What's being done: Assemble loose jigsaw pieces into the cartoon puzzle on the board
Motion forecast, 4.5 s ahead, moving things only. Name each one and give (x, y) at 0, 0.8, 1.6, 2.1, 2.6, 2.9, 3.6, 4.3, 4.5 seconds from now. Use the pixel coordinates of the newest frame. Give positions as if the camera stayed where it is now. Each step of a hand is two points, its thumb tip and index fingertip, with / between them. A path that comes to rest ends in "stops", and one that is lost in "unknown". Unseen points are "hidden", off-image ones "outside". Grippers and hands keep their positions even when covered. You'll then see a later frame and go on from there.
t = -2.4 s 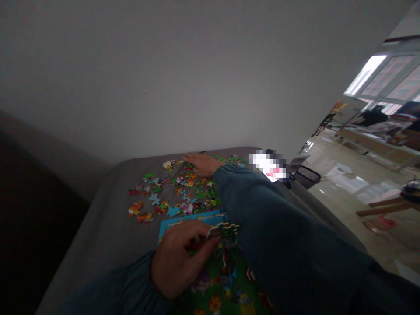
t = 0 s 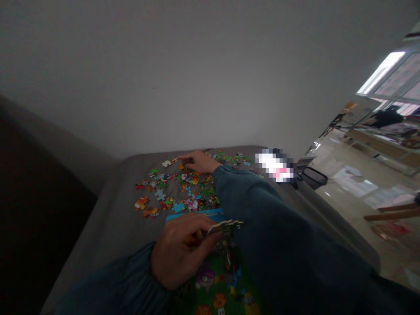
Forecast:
joined section of jigsaw pieces: (222, 227) (228, 234) (226, 237) (225, 237) (229, 239) (229, 239) (232, 243) (234, 248) (235, 248)
green jigsaw piece: hidden (181, 178) (165, 180) (206, 186) (207, 191) hidden hidden hidden hidden
left hand: (220, 231)/(219, 236) (223, 236)/(222, 242) (220, 235)/(225, 244) (220, 236)/(223, 243) (223, 237)/(225, 244) stops
right hand: (187, 164)/(176, 158) (185, 178)/(181, 176) (165, 183)/(165, 179) (209, 185)/(205, 186) (215, 197)/(206, 189) (213, 203)/(204, 189) (242, 249)/(229, 230) (242, 252)/(236, 239) (242, 252)/(235, 239)

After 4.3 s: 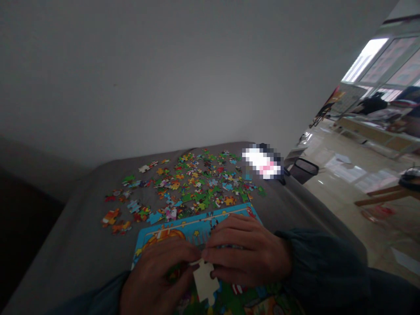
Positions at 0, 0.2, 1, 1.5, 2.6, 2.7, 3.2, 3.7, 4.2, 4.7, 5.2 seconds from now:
joined section of jigsaw pieces: (205, 270) (206, 270) (208, 264) (211, 257) (210, 258) (210, 258) (206, 259) (204, 263) (203, 264) (205, 266) (206, 265)
left hand: (197, 260)/(201, 265) (195, 259)/(201, 266) (195, 261)/(204, 264) (200, 256)/(202, 264) (201, 263)/(200, 271) (202, 262)/(201, 271) (202, 263)/(204, 267) (203, 269)/(204, 271) stops
right hand: (213, 274)/(206, 260) (214, 274)/(203, 261) (214, 264)/(208, 263) (212, 260)/(209, 260) (211, 263)/(207, 261) (209, 263)/(206, 262) (217, 215)/(206, 207) (208, 205)/(201, 200) (202, 224)/(190, 206) (194, 226)/(185, 208) (192, 224)/(185, 205)

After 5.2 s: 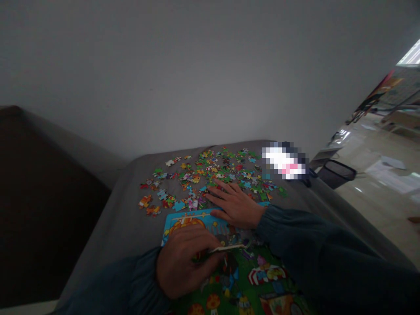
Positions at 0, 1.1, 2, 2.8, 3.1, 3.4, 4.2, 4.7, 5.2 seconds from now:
joined section of jigsaw pieces: (225, 249) (221, 229) (220, 230) (220, 235) (220, 230) (221, 231) (219, 226) stops
left hand: (223, 252)/(225, 253) (216, 234)/(213, 241) (215, 235)/(217, 242) (216, 235)/(215, 241) (217, 235)/(213, 243) (216, 235)/(215, 244) (216, 234)/(209, 244) (214, 232)/(212, 241) (214, 233)/(211, 241)
right hand: (212, 214)/(205, 196) (236, 256)/(223, 230) (227, 231)/(223, 232) (226, 231)/(219, 225) (227, 231)/(222, 231) (227, 234)/(223, 235) (224, 231)/(224, 230) stops

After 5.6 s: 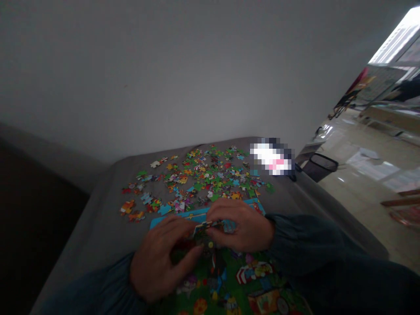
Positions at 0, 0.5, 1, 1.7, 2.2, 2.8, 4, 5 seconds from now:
joined section of jigsaw pieces: (207, 227) (204, 226) (186, 255) (182, 251) (171, 258) (162, 258) (157, 258) (153, 259)
left hand: (198, 243)/(200, 230) (155, 204)/(167, 202) (164, 211)/(173, 206) (155, 204)/(168, 201) (158, 206)/(169, 201) (160, 206)/(171, 201) (162, 205)/(171, 200) (164, 205)/(173, 201)
right hand: (209, 231)/(206, 231) (208, 230)/(206, 231) (190, 276)/(193, 276) (210, 293)/(189, 276) outside/(166, 295) outside/(163, 298) outside/(158, 297) outside/(154, 290)

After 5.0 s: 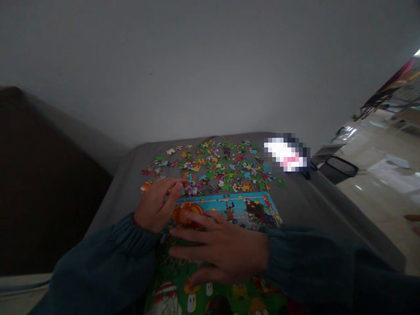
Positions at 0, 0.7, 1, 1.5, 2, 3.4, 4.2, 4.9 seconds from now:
dark multicolored jigsaw piece: hidden hidden hidden hidden hidden hidden (229, 181) (229, 198)
left hand: (181, 185)/(187, 183) (181, 185)/(187, 183) (164, 176)/(167, 175) (129, 174)/(134, 170) (137, 179)/(142, 177) (141, 169)/(142, 165) (169, 147)/(168, 143) unknown
right hand: (190, 290)/(171, 253) (224, 200)/(214, 180) (225, 195)/(216, 174) (251, 165)/(245, 154) (233, 177)/(227, 164) (236, 175)/(230, 170) (236, 186)/(226, 181) (236, 197)/(223, 192)

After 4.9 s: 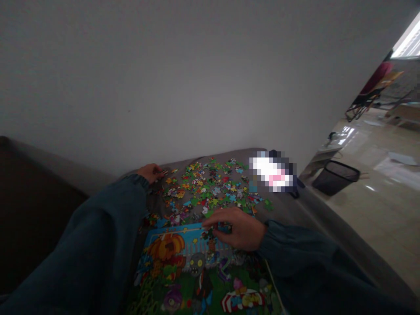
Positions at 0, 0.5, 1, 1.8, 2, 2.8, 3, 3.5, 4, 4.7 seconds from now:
white-backed jigsaw piece: (157, 181) (158, 186) (196, 258) (196, 264) (194, 262) (194, 260) (194, 260) (196, 272) (178, 242) (162, 229)
dark multicolored jigsaw piece: (208, 234) (209, 243) (203, 250) (203, 262) (201, 262) (200, 257) (199, 257) (199, 264) (202, 238) (212, 233)
right hand: (216, 231)/(201, 228) (213, 241)/(204, 241) (207, 260)/(200, 246) (205, 274)/(198, 260) (204, 277)/(199, 260) (202, 262)/(200, 255) (202, 260)/(201, 256) (200, 267)/(200, 263) (205, 243)/(202, 240) (214, 230)/(208, 232)

